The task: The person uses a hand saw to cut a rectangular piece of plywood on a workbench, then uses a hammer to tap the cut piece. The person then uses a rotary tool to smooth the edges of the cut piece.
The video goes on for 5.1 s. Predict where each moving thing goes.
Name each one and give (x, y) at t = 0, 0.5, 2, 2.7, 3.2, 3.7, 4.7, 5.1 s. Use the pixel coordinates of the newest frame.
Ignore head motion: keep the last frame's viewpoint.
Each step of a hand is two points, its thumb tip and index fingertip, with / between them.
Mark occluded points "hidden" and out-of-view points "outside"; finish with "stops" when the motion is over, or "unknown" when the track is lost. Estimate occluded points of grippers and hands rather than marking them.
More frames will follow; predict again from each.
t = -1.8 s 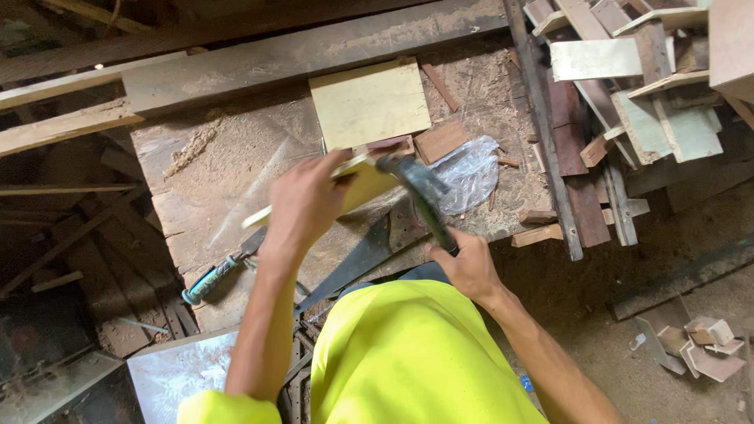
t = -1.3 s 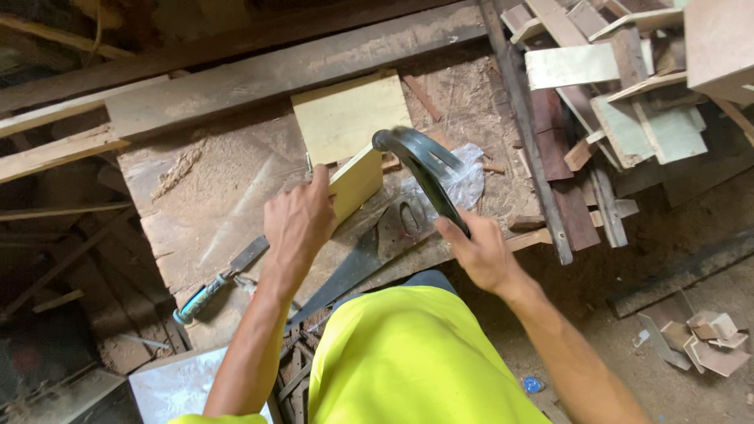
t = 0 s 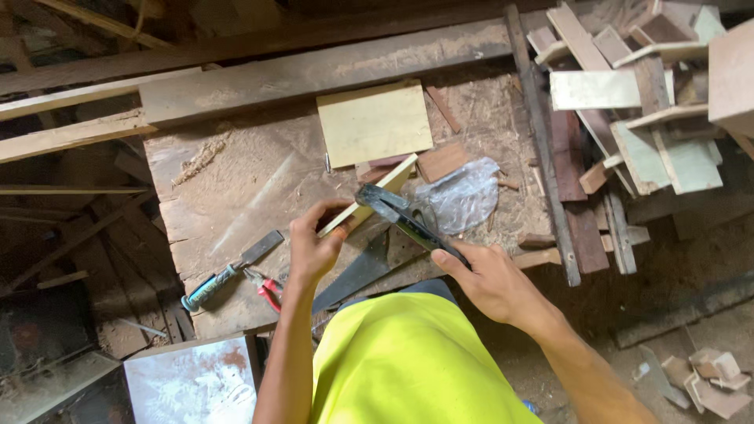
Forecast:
black claw hammer: (412, 226) (402, 232) (406, 240) (402, 236) (380, 253) (398, 247) (441, 212) (443, 212)
left hand: (345, 227)/(347, 205) (357, 229)/(350, 214) (288, 227)/(309, 229) (352, 238)/(332, 210) (349, 225)/(347, 213) (350, 226)/(348, 210) (351, 235)/(343, 217) (302, 229)/(303, 221)
right hand: (438, 252)/(447, 260) (422, 260)/(440, 274) (429, 269)/(447, 292) (424, 268)/(444, 293) (408, 279)/(426, 290) (425, 271)/(435, 285) (467, 244)/(479, 280) (468, 246)/(480, 283)

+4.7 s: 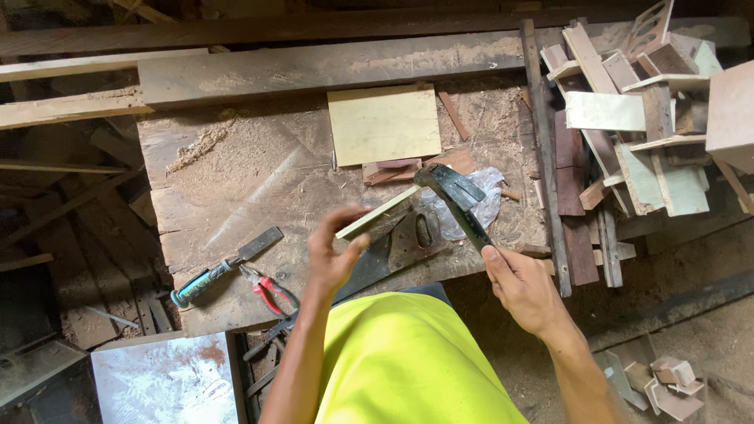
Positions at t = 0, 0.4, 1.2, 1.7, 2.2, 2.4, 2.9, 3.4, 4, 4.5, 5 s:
black claw hammer: (462, 214) (464, 215) (463, 211) (464, 211) (492, 213) (489, 210) (431, 214) (420, 214) (421, 215) (408, 225) (390, 229)
long rectangular plywood piece: (386, 210) (389, 208) (389, 208) (389, 208) (364, 207) (343, 214) (341, 219) (346, 216) (345, 214) (356, 211) (358, 208)
left hand: (366, 233)/(359, 214) (324, 225)/(325, 216) (353, 240)/(345, 234) (337, 238)/(329, 201) (343, 221)/(344, 210) (342, 214)/(350, 204) (354, 217)/(343, 219) (359, 214)/(345, 215) (358, 242)/(348, 185) (334, 232)/(331, 232) (329, 226)/(332, 225)
right hand: (488, 248)/(496, 284) (489, 250)/(496, 287) (491, 249)/(495, 286) (492, 250)/(494, 286) (517, 250)/(509, 282) (507, 248)/(500, 279) (446, 236)/(453, 262) (436, 238)/(445, 251) (435, 242)/(445, 257) (423, 249)/(436, 266) (408, 252)/(423, 267)

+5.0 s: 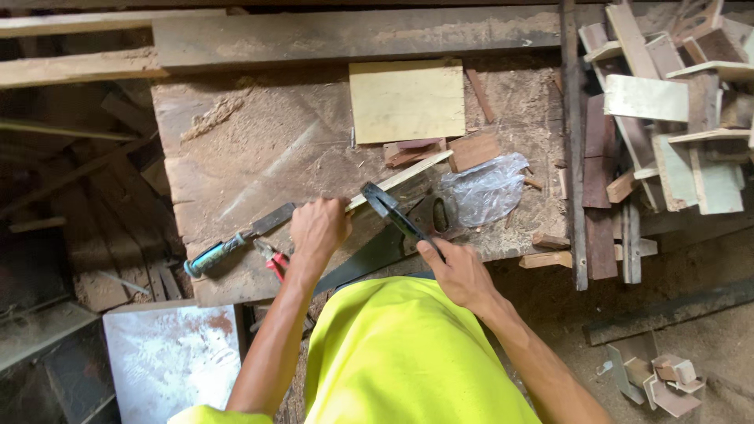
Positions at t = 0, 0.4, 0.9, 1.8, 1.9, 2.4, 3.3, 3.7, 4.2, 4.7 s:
black claw hammer: (403, 220) (398, 226) (441, 201) (462, 185) (451, 198) (450, 218) (519, 177) (486, 192) (480, 186) (448, 203)
long rectangular plywood piece: (369, 196) (372, 195) (370, 195) (367, 200) (363, 216) (378, 232) (356, 187) (385, 177) (385, 184) (389, 176)
left hand: (338, 212)/(341, 212) (336, 215)/(337, 216) (354, 213)/(340, 216) (353, 218)/(347, 203) (348, 224)/(339, 207) (328, 258)/(325, 256) (335, 199)/(336, 185) (401, 182)/(395, 159) (355, 201)/(361, 182) (354, 200)/(358, 182)
right hand: (421, 245)/(434, 261) (419, 250)/(432, 265) (459, 229)/(465, 246) (474, 216)/(478, 239) (464, 221)/(469, 242) (461, 238)/(465, 268) (533, 213)/(508, 241) (511, 234)/(504, 253) (502, 222)/(504, 252) (474, 238)/(484, 263)

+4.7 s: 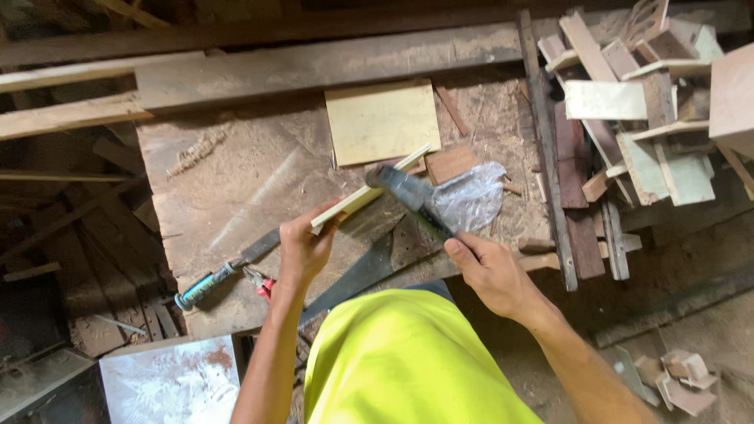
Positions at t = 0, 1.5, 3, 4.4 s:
black claw hammer: (424, 212) (381, 246) (427, 218) (425, 220)
long rectangular plywood piece: (369, 191) (372, 189) (340, 247) (361, 225)
left hand: (337, 215)/(341, 198) (333, 224)/(336, 201) (382, 221)/(367, 196) (361, 244)/(346, 220)
right hand: (451, 243)/(464, 267) (415, 268)/(432, 284) (445, 243)/(449, 258) (447, 245)/(457, 263)

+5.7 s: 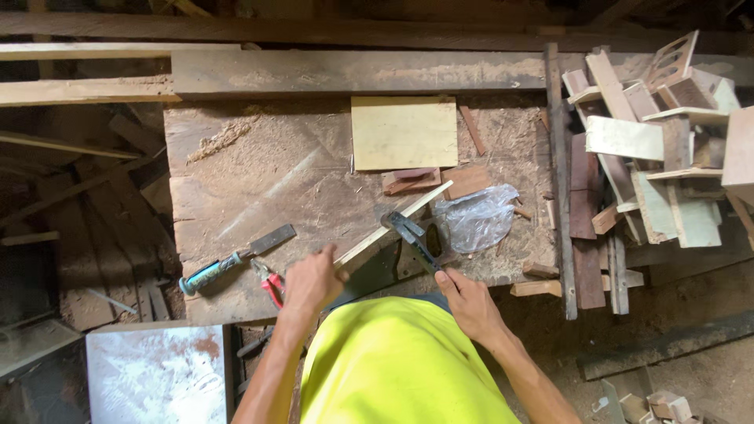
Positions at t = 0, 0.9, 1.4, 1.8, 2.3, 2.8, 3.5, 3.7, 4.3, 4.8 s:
black claw hammer: (417, 245) (408, 253) (405, 255) (391, 270) (387, 271) (390, 274) (480, 233) (492, 229) (453, 237) (444, 239)
long rectangular plywood piece: (379, 233) (394, 215) (392, 220) (396, 214) (397, 217) (398, 221) (356, 227) (352, 226) (360, 225) (360, 227)
left hand: (347, 273)/(338, 250) (355, 253)/(351, 249) (345, 261)/(346, 252) (347, 259)/(350, 251) (344, 262)/(349, 252) (352, 263)/(349, 253) (356, 233)/(347, 231) (374, 212)/(362, 207) (369, 239)/(353, 218) (355, 230)/(346, 232)
right hand: (439, 273)/(450, 290) (435, 278)/(442, 290) (429, 283)/(440, 296) (418, 293)/(427, 304) (415, 293)/(425, 310) (415, 292)/(430, 306) (492, 262)/(475, 279) (501, 259)/(481, 277) (476, 268)/(474, 295) (477, 276)/(483, 304)

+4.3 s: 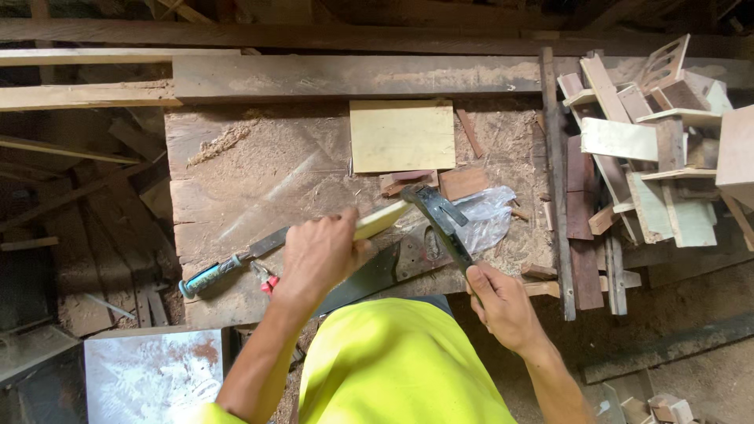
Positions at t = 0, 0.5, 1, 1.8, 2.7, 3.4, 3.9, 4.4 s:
black claw hammer: (451, 239) (442, 242) (466, 240) (441, 246) (437, 245) (434, 253) (428, 263) (432, 258)
long rectangular plywood piece: (359, 227) (359, 229) (353, 233) (380, 224) (389, 230) (394, 232) (400, 230) (403, 230)
left hand: (367, 241)/(352, 221) (354, 232)/(345, 234) (355, 243)/(345, 234) (337, 253)/(334, 241) (337, 258)/(341, 248) (376, 261)/(365, 229) (368, 254)/(370, 244) (364, 256)/(373, 246)
right hand: (474, 270)/(472, 297) (475, 278)/(481, 307) (491, 279)/(479, 301) (458, 277)/(457, 302) (457, 278)/(460, 302) (451, 291)/(456, 302) (423, 283)/(435, 289) (434, 282)/(448, 292)

